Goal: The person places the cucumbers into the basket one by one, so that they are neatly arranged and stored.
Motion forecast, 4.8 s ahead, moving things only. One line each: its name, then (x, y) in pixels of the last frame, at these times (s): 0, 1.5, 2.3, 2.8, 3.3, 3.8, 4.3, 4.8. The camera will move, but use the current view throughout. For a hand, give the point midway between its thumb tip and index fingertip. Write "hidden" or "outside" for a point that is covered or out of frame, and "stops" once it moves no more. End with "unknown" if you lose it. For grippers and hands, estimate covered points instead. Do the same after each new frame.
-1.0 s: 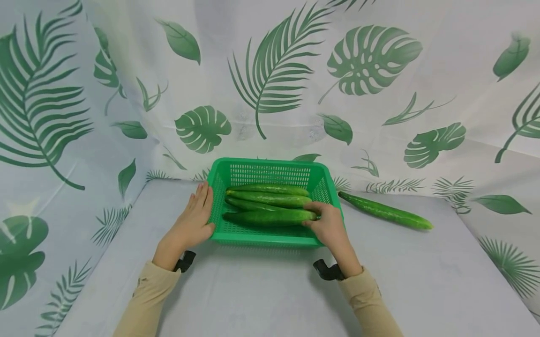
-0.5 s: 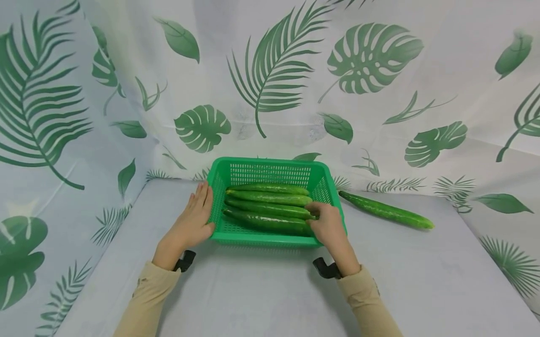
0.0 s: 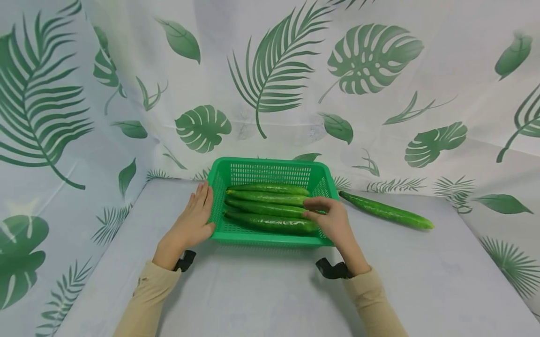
long green cucumber: (387, 213) (387, 213) (387, 213) (386, 214) (393, 207) (396, 192) (364, 180) (307, 191)
right hand: (313, 207) (422, 214) (420, 225) (419, 225) (427, 219) (435, 204) (406, 190) (352, 192)

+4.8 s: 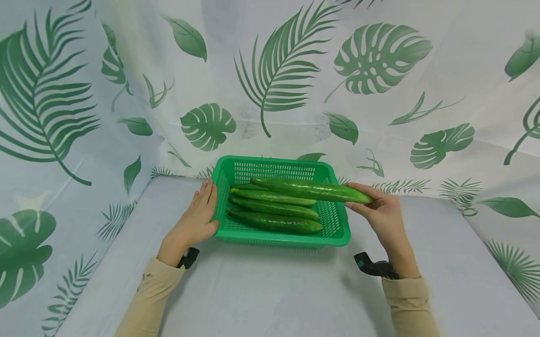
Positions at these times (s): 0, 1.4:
long green cucumber: (312, 191) (276, 226)
right hand: (356, 193) (311, 224)

